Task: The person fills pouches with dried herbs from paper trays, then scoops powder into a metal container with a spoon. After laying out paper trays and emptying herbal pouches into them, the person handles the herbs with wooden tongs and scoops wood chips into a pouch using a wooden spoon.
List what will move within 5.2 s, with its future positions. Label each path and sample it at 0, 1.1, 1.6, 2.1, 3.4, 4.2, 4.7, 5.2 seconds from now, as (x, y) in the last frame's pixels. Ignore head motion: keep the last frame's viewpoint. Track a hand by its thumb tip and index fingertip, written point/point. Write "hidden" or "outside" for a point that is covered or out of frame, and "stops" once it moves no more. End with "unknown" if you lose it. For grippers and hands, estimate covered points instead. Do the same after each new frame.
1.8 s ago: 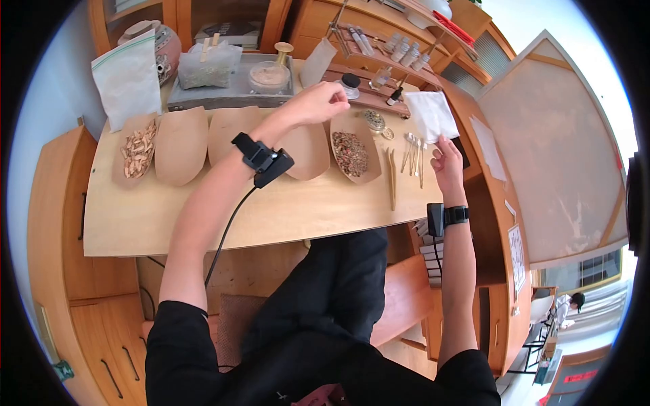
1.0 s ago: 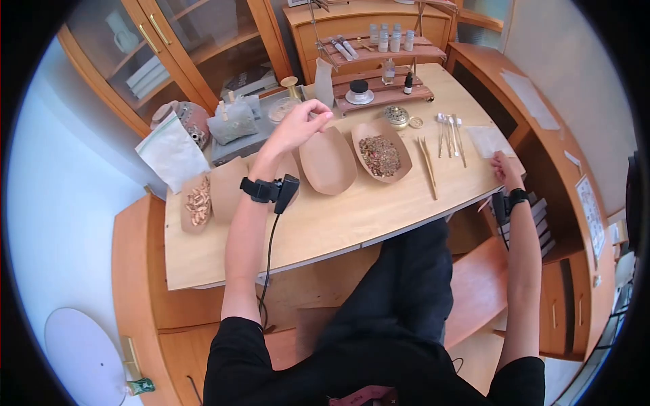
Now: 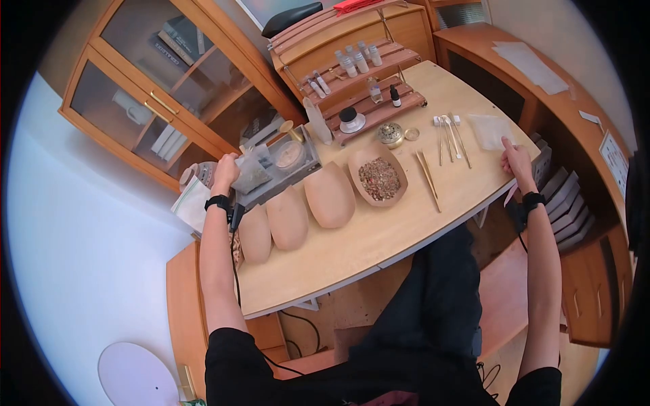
white pouch of green herbs: (250, 173) (246, 191) stops
wooden clothespin: hidden hidden hidden (224, 174) (272, 59) (272, 58) (267, 62) (267, 62)
left hand: (233, 165)/(236, 154) (233, 184)/(230, 181) (232, 189)/(228, 188) (223, 177)/(218, 178) (278, 63)/(285, 66) (279, 61)/(286, 62) (265, 84)/(273, 84) (242, 195)/(242, 195)
right hand: (504, 136)/(504, 158) (475, 140)/(477, 163) stops

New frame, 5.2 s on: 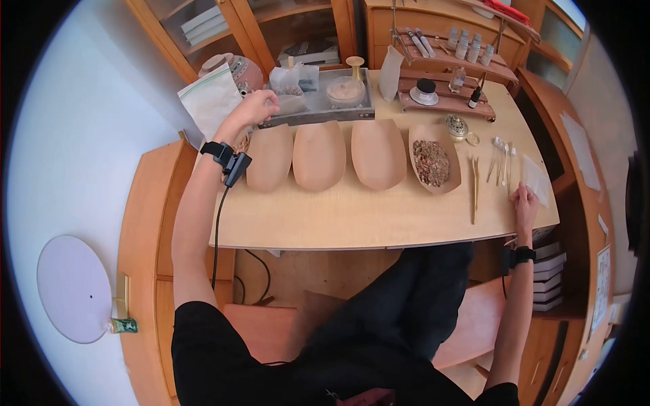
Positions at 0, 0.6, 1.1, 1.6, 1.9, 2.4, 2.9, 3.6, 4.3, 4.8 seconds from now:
white pouch of green herbs: (289, 104) (321, 97) (371, 122) (384, 121) (400, 124) (407, 128) (408, 140) (405, 140) (400, 139) (397, 133)
left hand: (278, 107)/(275, 107) (299, 84)/(296, 82) (351, 106)/(350, 105) (358, 106)/(360, 105) (365, 123)/(368, 119) (370, 128)/(385, 120) (374, 130)/(391, 121) (374, 138)/(392, 131) (371, 140)/(382, 134) (368, 137)/(379, 130)
right hand: (522, 182)/(515, 198) (524, 182)/(516, 198) (463, 150)/(459, 135) (367, 158)/(380, 114) (391, 169)/(405, 118) (400, 169)/(420, 113) (407, 175)/(421, 117) (408, 171)/(411, 114) (407, 168)/(402, 113) (407, 161)/(395, 110)

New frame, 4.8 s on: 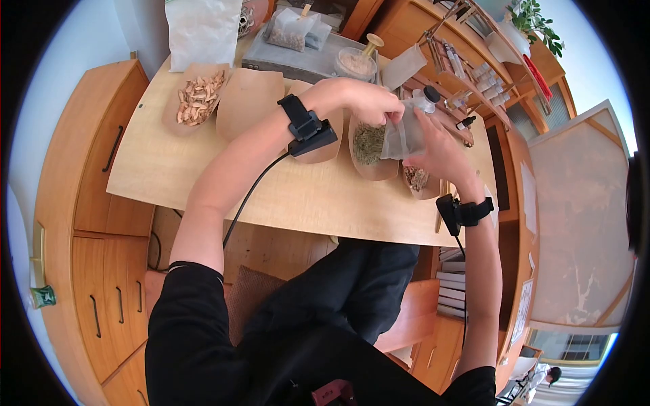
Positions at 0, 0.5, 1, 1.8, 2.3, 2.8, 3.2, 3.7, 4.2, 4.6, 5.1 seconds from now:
white pouch of green herbs: (405, 130) (407, 124) (408, 123) (411, 119) (416, 118) (420, 123) (423, 118) (415, 124) stops
left hand: (384, 124)/(393, 122) (384, 118)/(393, 116) (384, 120)/(392, 117) (384, 120)/(393, 111) (388, 119)/(397, 109) (390, 118)/(402, 107) (390, 125)/(406, 109) (385, 126)/(408, 108) (380, 106)/(399, 107) (392, 83)/(392, 79) (396, 90)/(390, 86)
right hand: (410, 162)/(418, 110) (413, 156)/(418, 104) (416, 155)/(417, 103) (424, 146)/(420, 97) (428, 145)/(427, 92) (436, 146)/(439, 101) (454, 131)/(442, 111) (444, 132)/(438, 120) (436, 140)/(440, 123) (437, 146)/(443, 129) (438, 150)/(442, 134)

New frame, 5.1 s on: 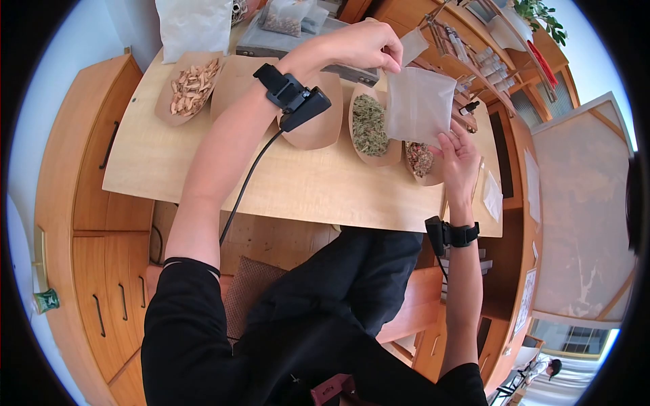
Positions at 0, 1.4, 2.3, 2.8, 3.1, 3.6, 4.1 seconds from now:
white pouch of green herbs: (419, 106) (473, 118) (499, 196) (496, 192) stops
white pouch of brown herb pieces: (286, 16) (286, 16) (286, 16) (286, 16) (286, 17) (291, 13) outside
left hand: (397, 73)/(391, 69) (406, 44)/(405, 38) outside (298, 2)/outside outside outside outside
right hand: (442, 135)/(447, 118) (480, 156)/(472, 157) (505, 196)/(507, 197) (486, 192)/(488, 193) stops

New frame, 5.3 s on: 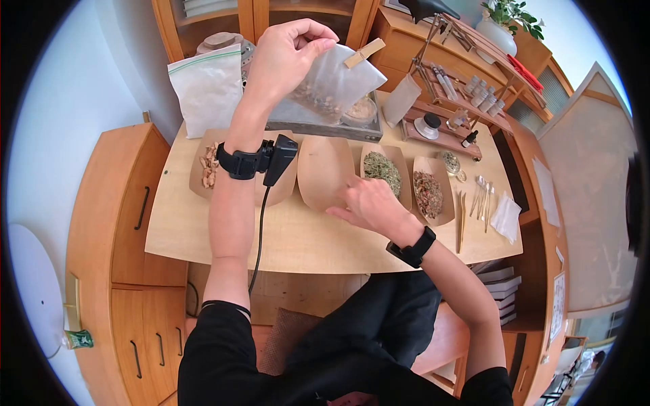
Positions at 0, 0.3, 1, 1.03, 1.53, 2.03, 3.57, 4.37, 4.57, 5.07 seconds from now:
white pouch of brown herb pieces: (337, 83) (341, 85) (343, 87) (345, 87) (365, 115) (369, 113) (356, 100) (356, 101) (356, 102) (363, 106)
wooden clothespin: (364, 53) (367, 55) (370, 59) (372, 61) (391, 99) (392, 100) (449, 37) stops
left hand: (331, 42)/(332, 40) (334, 44)/(335, 42) (339, 46)/(339, 44) (341, 47)/(340, 44) (367, 80)/(367, 79) (367, 81)/(365, 81) (350, 63)/(350, 63) (349, 65)/(348, 64) (349, 66)/(348, 65) (361, 69)/(362, 69)
right hand: (334, 213)/(351, 201) (337, 214)/(355, 204) (349, 193)/(365, 185) (354, 182)/(369, 174) (401, 93)/(409, 91) (408, 95)/(417, 109) (448, 43)/(450, 54) (455, 48)/(447, 45) (448, 52)/(435, 48) (382, 70)/(369, 92)

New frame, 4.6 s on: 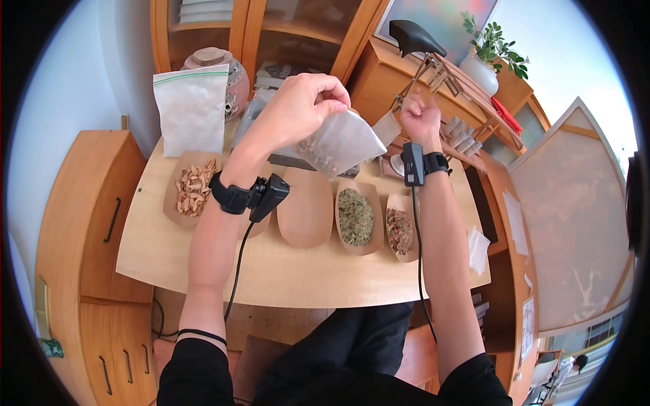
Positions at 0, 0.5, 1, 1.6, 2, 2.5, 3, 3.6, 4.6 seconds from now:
white pouch of brown herb pieces: (340, 143) (349, 149) (376, 137) (372, 150) (357, 147) (343, 154) (320, 157) (278, 166) (294, 191)
left hand: (340, 107)/(338, 105) (351, 112)/(352, 112) (360, 120)/(357, 99) (347, 215)/(330, 157) (334, 223)/(349, 172) (307, 192)/(336, 167) (258, 170)/(278, 132) (239, 148)/(237, 131) (289, 161)/(281, 138)
right hand: (433, 93)/(421, 89) (370, 113)/(354, 133) (395, 111)/(399, 110) (378, 91)/(395, 95) (370, 82)/(379, 98) (379, 106)/(376, 131) (356, 145)/(343, 164) (409, 208)/(403, 204) (404, 214)/(399, 208)

